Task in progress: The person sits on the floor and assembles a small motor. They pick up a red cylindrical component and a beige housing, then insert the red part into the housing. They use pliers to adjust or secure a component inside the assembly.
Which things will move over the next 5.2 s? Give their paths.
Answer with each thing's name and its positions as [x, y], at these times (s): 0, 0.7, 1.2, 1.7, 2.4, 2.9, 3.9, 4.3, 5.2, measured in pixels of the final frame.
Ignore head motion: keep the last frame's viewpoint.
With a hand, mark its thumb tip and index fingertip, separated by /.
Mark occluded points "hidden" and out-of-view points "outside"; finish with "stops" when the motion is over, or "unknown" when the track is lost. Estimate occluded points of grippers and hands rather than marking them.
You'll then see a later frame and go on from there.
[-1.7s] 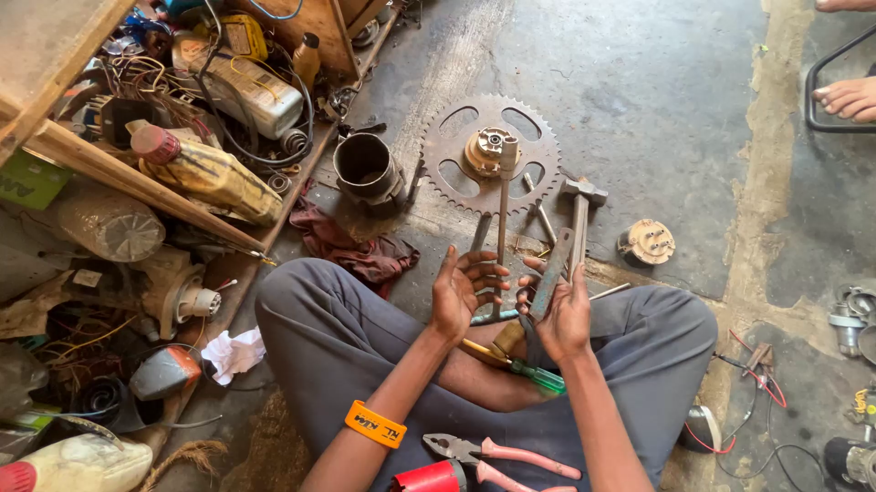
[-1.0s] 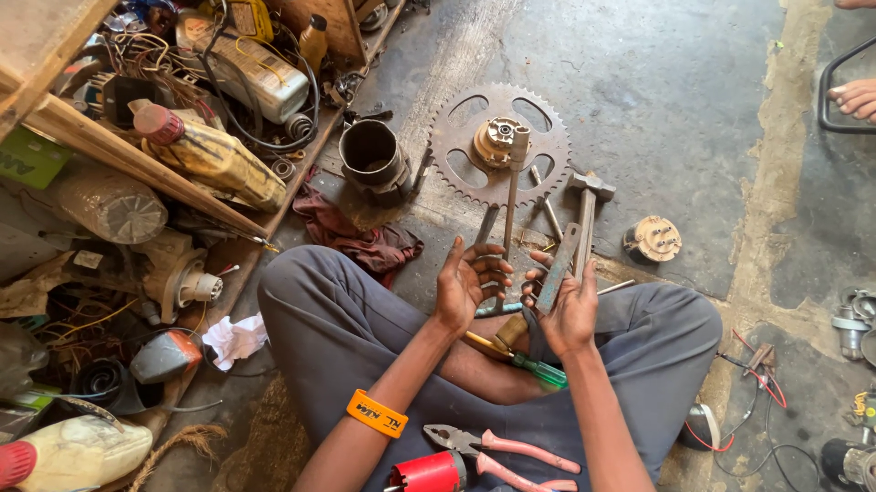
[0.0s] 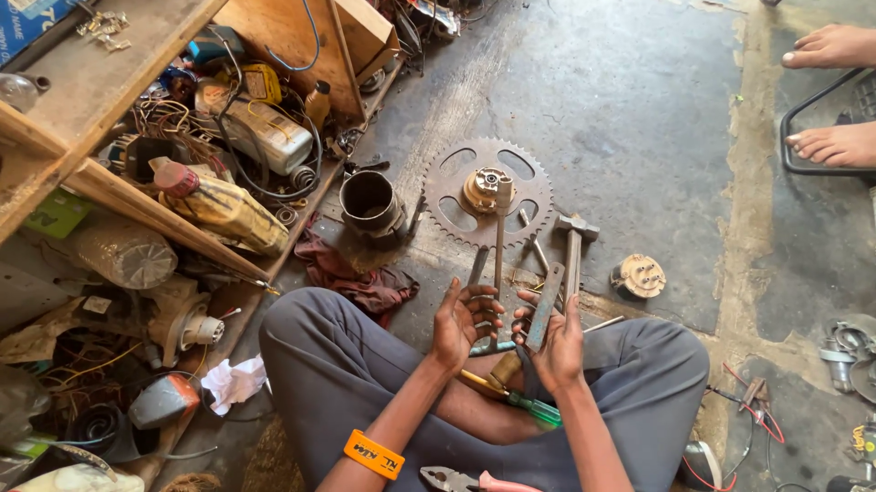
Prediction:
flat grey metal strip: [543, 307] [543, 307] [531, 311] [511, 322] [522, 325] [588, 320] [665, 319] [665, 313] hidden
T-handle socket wrench: [498, 267] [498, 267] [498, 267] [501, 265] [497, 260] [460, 243] [425, 242] [389, 241] [397, 259]
left hand: [451, 280]/[492, 292] [458, 283]/[491, 293] [490, 310]/[492, 302] [489, 317]/[495, 305] [495, 315]/[495, 302] [468, 289]/[468, 279] [370, 274]/[390, 259] [376, 271]/[384, 252] [372, 292]/[372, 282]
right hand: [578, 296]/[521, 295] [572, 298]/[520, 295] [535, 309]/[528, 303] [511, 320]/[516, 304] [518, 309]/[521, 290] [592, 309]/[583, 295] [669, 324]/[670, 302] [663, 331]/[665, 313] [711, 351]/[711, 347]

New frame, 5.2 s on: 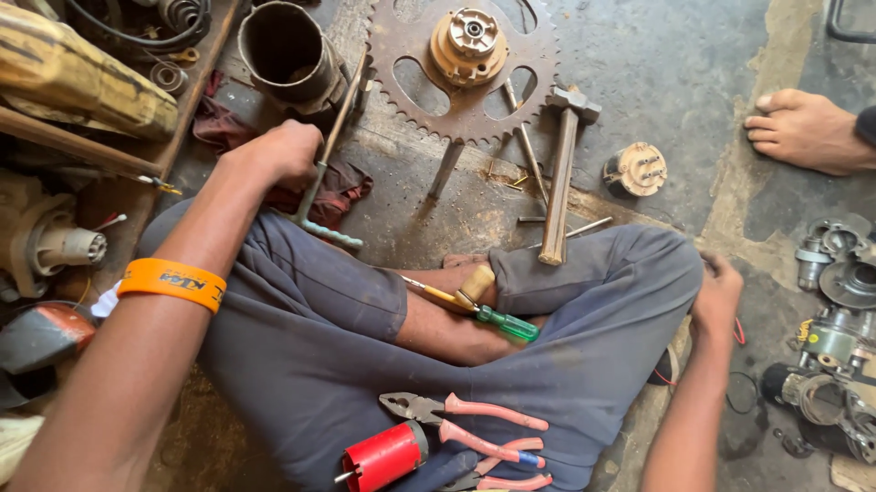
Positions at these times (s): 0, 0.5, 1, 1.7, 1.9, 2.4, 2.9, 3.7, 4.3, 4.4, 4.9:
red cylindrical motor body: [385, 455] [385, 455] [431, 452] [468, 348] [464, 265] [438, 251] [437, 247] [432, 253] [437, 253] [434, 258] [442, 259]
left hand: [305, 178]/[304, 162] [357, 196]/[357, 185] [430, 462]/[423, 420] [486, 322]/[491, 280] [454, 228]/[466, 239] [428, 220]/[422, 232] [431, 222]/[424, 218] [434, 228]/[423, 223] [441, 231]/[424, 231] [439, 231]/[423, 231] [449, 232]/[429, 233]
right hand: [697, 252]/[696, 246] [683, 265]/[680, 244] [662, 265]/[667, 253] [682, 253]/[688, 239] [674, 263]/[678, 251] [456, 290]/[465, 269] [461, 279]/[455, 301] [522, 137]/[530, 128] [601, 194]/[644, 156] [598, 195]/[642, 153] [488, 132]/[527, 32]

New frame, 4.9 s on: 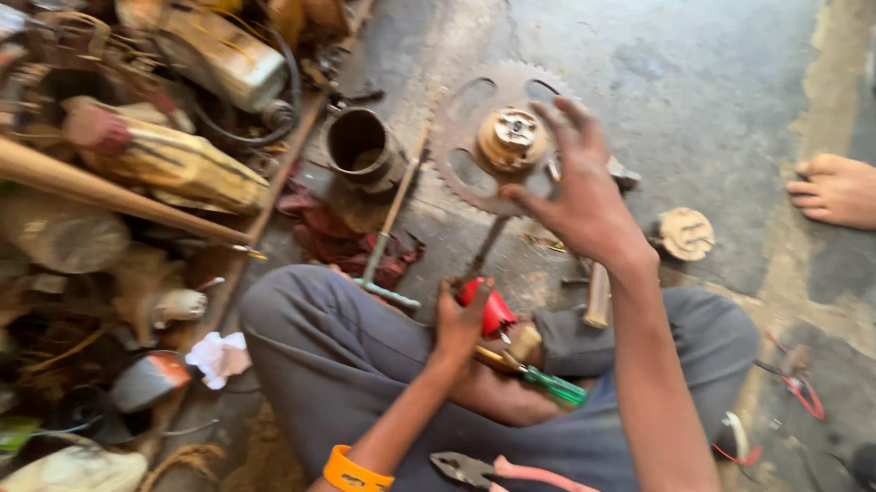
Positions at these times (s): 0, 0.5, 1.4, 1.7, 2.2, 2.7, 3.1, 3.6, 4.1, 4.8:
round metal end cap with bearing: [512, 139] [591, 237] [611, 285] [609, 285] [579, 280] [575, 278] [583, 264] [523, 272] [509, 255] [509, 256]
left hand: [491, 282]/[473, 283] [480, 277]/[464, 274] [483, 271]/[466, 275] [482, 272]/[466, 276] [481, 271]/[469, 275] [475, 268]/[470, 274] [473, 271]/[473, 275] [471, 275]/[469, 279] [463, 275]/[463, 277] [461, 274]/[461, 277]
right hand: [517, 196]/[544, 117] [655, 244]/[588, 197] [692, 276]/[603, 249] [685, 276]/[601, 249] [543, 315]/[608, 235] [530, 302]/[607, 248] [564, 281]/[612, 255] [511, 283]/[546, 259] [495, 272]/[519, 237] [504, 281]/[514, 227]

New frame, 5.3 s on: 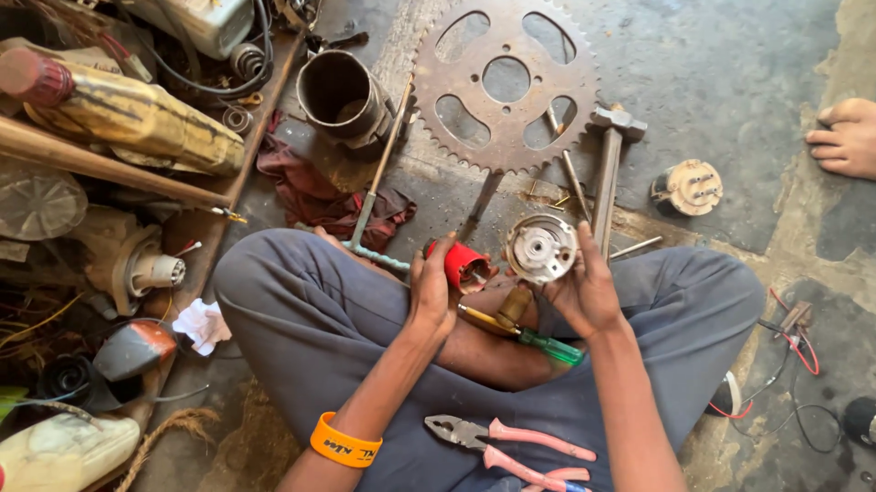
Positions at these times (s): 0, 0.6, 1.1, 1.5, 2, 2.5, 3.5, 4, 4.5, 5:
red cylindrical motor body: [461, 265] [469, 261] [470, 256] [467, 261] [466, 259] [468, 259] [410, 239] [420, 243] [421, 250] [428, 249]
round metal end cap with bearing: [541, 247] [545, 256] [540, 246] [515, 224] [548, 238] [557, 255] [581, 225] [515, 232] [529, 214] [529, 214]
left hand: [451, 234]/[456, 241] [449, 238]/[452, 239] [455, 235]/[450, 235] [454, 239]/[449, 238] [453, 238]/[446, 238] [455, 238]/[449, 239] [389, 215]/[408, 219] [408, 217]/[423, 220] [408, 223]/[424, 227] [414, 224]/[427, 226]
right hand: [582, 228]/[531, 232] [587, 230]/[536, 237] [576, 234]/[543, 230] [502, 239]/[522, 201] [561, 278]/[572, 210] [570, 298]/[559, 217] [598, 237]/[578, 212] [531, 244]/[530, 209] [625, 229]/[619, 206] [670, 179]/[703, 156]

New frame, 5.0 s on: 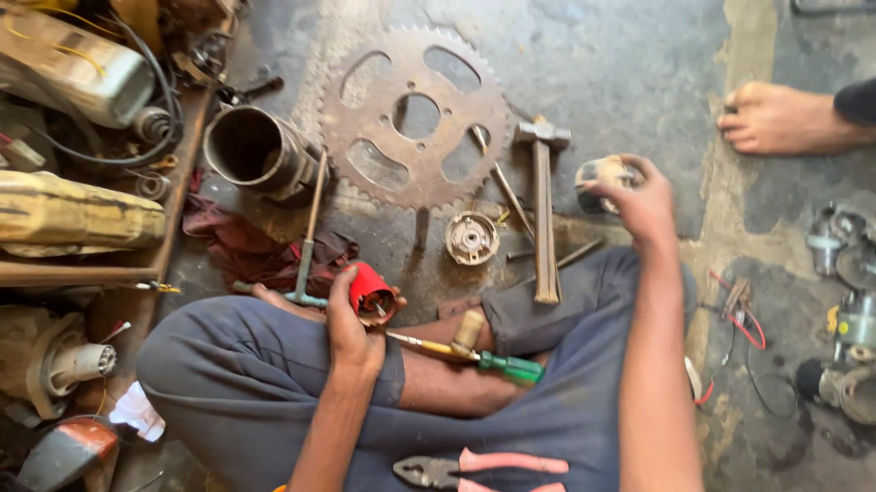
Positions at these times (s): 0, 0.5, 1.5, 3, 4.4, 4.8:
red cylindrical motor body: [370, 294] [365, 290] [376, 292] [388, 288] stops
beige cylindrical housing: [606, 184] [590, 242] [541, 231] [580, 230] [570, 230] [561, 233]
left hand: [350, 272]/[365, 271] [347, 267]/[361, 267] [352, 269]/[375, 272] [370, 273]/[370, 268] [376, 271]/[372, 265] [381, 270]/[371, 265]
right hand: [592, 185]/[619, 157] [650, 220]/[548, 217] [534, 272]/[559, 193] [616, 247]/[565, 204] [618, 237]/[557, 207] [608, 237]/[555, 207]

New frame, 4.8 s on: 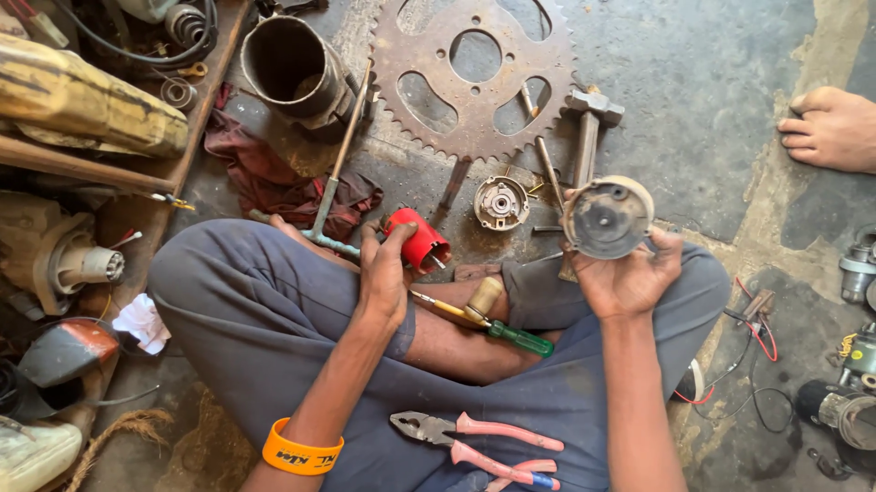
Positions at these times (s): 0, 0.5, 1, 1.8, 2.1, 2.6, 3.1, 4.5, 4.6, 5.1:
red cylindrical motor body: [418, 241] [417, 241] [420, 245] [424, 234] [426, 234] [443, 230] [368, 264] [261, 393] [302, 380] [550, 400]
beige cylindrical housing: [608, 217] [589, 216] [595, 220] [629, 183] [613, 186] stops
left hand: [409, 225]/[398, 218] [410, 226]/[400, 218] [416, 231]/[400, 222] [428, 219]/[406, 209] [433, 224]/[410, 214] [457, 233]/[429, 208] [373, 257]/[360, 228] [239, 387]/[231, 336] [297, 371]/[278, 329] [555, 437]/[564, 376]
right hand: [660, 230]/[605, 189] [625, 235]/[598, 186] [613, 242]/[617, 185] [604, 196]/[655, 159] [569, 187]/[594, 159] [490, 233]/[504, 169] [535, 271]/[545, 242] [460, 467]/[457, 400] [453, 457]/[447, 389] [434, 378]/[432, 339]

